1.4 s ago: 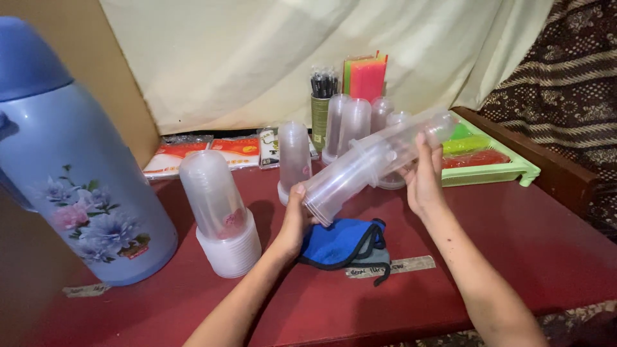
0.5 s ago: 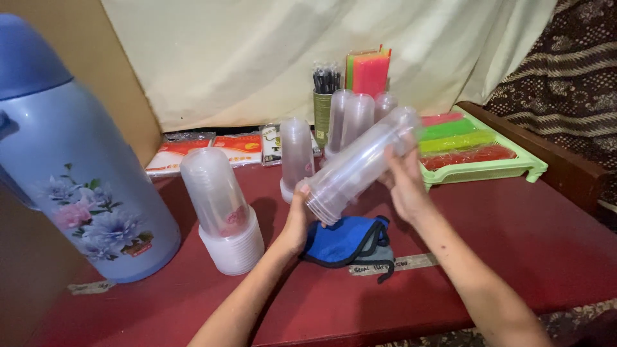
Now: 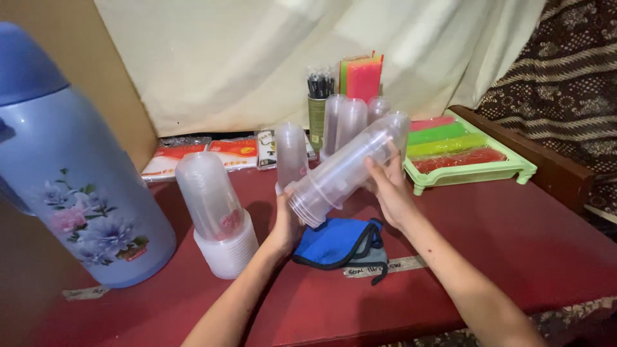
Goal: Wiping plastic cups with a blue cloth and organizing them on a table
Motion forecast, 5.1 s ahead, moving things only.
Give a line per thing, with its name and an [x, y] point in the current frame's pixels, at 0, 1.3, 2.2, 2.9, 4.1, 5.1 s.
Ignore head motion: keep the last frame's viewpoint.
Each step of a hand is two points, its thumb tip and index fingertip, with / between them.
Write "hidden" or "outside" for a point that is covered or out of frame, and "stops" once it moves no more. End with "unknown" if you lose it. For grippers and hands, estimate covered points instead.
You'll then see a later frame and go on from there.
stack of clear plastic cups with pink logo: [334, 177] [311, 153] [347, 161] [343, 173] [362, 165] [357, 177]
single clear plastic cup: [359, 159] [342, 170] hidden [317, 169] [322, 185] [317, 180]
left hand: [289, 174]/[309, 174] [276, 179]/[299, 173] [346, 226]/[297, 183] [295, 204]/[301, 180] [330, 211]/[300, 182] [324, 205]/[297, 172]
right hand: [369, 157]/[386, 138] [322, 200]/[352, 166] [357, 197]/[346, 167] [332, 215]/[353, 159] [350, 199]/[371, 152] [355, 185]/[367, 156]

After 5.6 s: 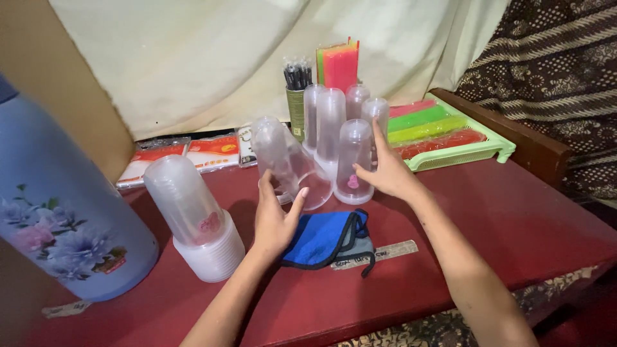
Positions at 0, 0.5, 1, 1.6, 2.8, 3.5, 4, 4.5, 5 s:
single clear plastic cup: [297, 175] [294, 173] [293, 173] [293, 173] [292, 178] [261, 182] [282, 203] stops
blue cloth with black trim: [328, 239] [328, 239] [328, 239] [328, 239] [328, 239] [317, 235] [339, 187] [330, 190] [341, 175]
left hand: [307, 193]/[273, 170] [307, 190]/[272, 169] [306, 189]/[270, 168] [303, 189]/[269, 169] [304, 202]/[269, 162] [273, 177]/[232, 159] [251, 169]/[298, 177] [251, 166]/[290, 175] [253, 173]/[290, 181]
right hand: [352, 170]/[374, 114] [367, 167]/[375, 108] [350, 168]/[363, 126] [356, 153]/[383, 103] [340, 164]/[319, 158] [322, 244]/[296, 219] [331, 177]/[322, 162] [323, 178]/[323, 179] [343, 168]/[342, 148]

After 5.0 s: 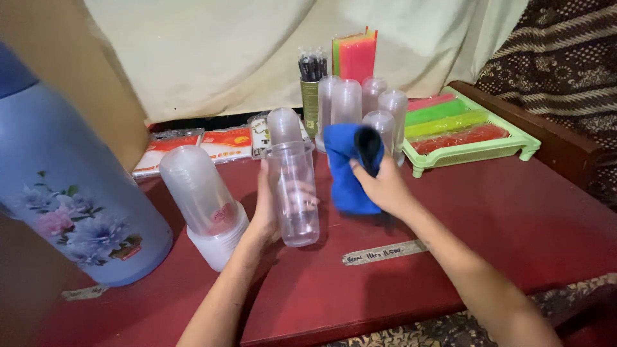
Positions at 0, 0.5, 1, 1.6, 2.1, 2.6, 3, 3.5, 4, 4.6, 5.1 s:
single clear plastic cup: [294, 194] [294, 197] [286, 193] [297, 204] [294, 197] [289, 197] [307, 210] [298, 207] [284, 194] [300, 210] [294, 192]
blue cloth with black trim: [353, 170] [320, 187] [316, 224] [326, 187] [326, 193] [323, 231] [338, 193] [328, 208] [314, 222] [326, 196] [313, 227]
left hand: [264, 166]/[301, 174] [276, 155]/[310, 164] [258, 164]/[301, 171] [279, 159]/[311, 173] [265, 165]/[305, 175] [255, 168]/[298, 177] [292, 160]/[327, 177] [266, 157]/[314, 173] [248, 172]/[296, 171] [292, 160]/[321, 170] [273, 163]/[301, 172]
right hand: [355, 162]/[354, 141] [341, 200]/[310, 176] [326, 241]/[309, 221] [332, 201]/[321, 161] [335, 200]/[321, 164] [319, 213]/[304, 208] [345, 179]/[329, 161] [334, 188]/[314, 177] [321, 219]/[301, 215] [334, 199]/[314, 181] [318, 226]/[299, 219]

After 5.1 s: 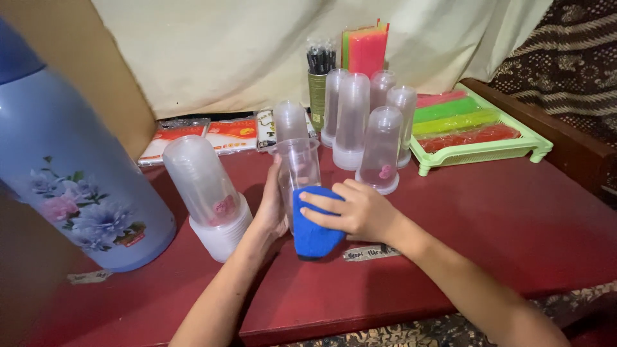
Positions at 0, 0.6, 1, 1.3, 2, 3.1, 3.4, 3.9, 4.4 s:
single clear plastic cup: [300, 186] [306, 192] [306, 198] [306, 194] [307, 190] [305, 190] [310, 200] [300, 189] [296, 182]
blue cloth with black trim: [317, 223] [323, 213] [336, 188] [338, 184] [312, 240] [314, 224] [332, 187] [347, 232] [370, 218]
left hand: [280, 156]/[307, 166] [293, 158]/[321, 171] [300, 157]/[324, 169] [298, 160]/[325, 172] [287, 160]/[317, 176] [276, 154]/[313, 165] [309, 157]/[321, 164] [281, 159]/[305, 172] [266, 155]/[291, 160]
right hand: [322, 222]/[303, 214] [326, 208]/[312, 203] [345, 200]/[325, 175] [355, 208]/[328, 168] [310, 233]/[298, 232] [318, 216]/[301, 211] [338, 197]/[325, 170] [335, 230]/[312, 221] [357, 216]/[333, 206]

